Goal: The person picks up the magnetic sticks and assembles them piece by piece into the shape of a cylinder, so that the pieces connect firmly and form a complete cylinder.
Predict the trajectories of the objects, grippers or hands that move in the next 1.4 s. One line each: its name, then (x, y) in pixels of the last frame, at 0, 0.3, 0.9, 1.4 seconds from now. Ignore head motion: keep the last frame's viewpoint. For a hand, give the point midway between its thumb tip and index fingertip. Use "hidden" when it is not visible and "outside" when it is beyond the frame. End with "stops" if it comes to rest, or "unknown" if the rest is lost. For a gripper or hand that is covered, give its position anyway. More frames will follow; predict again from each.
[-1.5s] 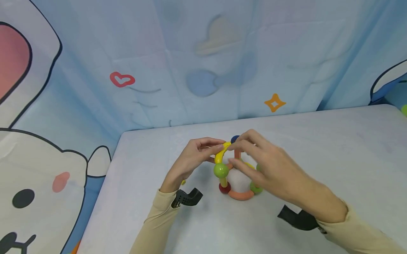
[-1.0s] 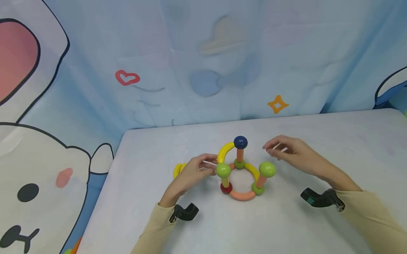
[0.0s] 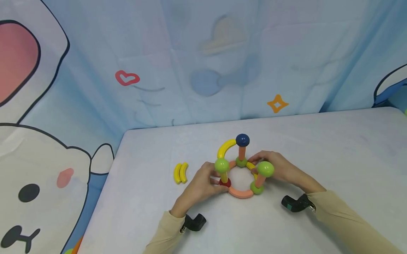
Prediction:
yellow curved magnetic stick: (225, 147) (236, 142) (247, 139) (248, 140)
left hand: (238, 179) (235, 171) (238, 158) (234, 166)
right hand: (260, 166) (269, 171) (273, 191) (267, 162)

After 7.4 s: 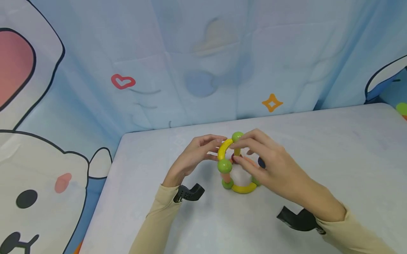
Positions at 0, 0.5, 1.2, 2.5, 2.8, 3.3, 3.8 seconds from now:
yellow curved magnetic stick: (258, 143) (258, 143) (259, 144) (251, 173) (251, 172) (249, 173) (243, 174)
yellow curved magnetic stick: (223, 147) (223, 147) (224, 145) (248, 139) (249, 139) (249, 140) (253, 142)
left hand: (235, 141) (230, 167) (240, 178) (233, 169) (236, 167) (236, 163) (240, 159)
right hand: (245, 155) (286, 152) (269, 177) (271, 190) (277, 171) (269, 174) (266, 173)

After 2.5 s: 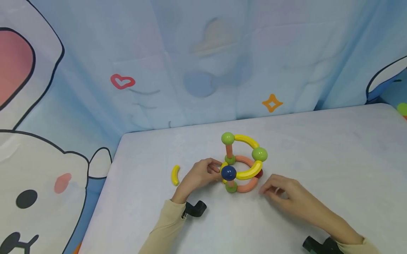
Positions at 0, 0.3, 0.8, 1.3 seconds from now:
yellow curved magnetic stick: (251, 173) (251, 172) (248, 174) (242, 175)
left hand: (233, 169) (235, 167) (236, 163) (240, 159)
right hand: (271, 191) (277, 171) (269, 174) (266, 174)

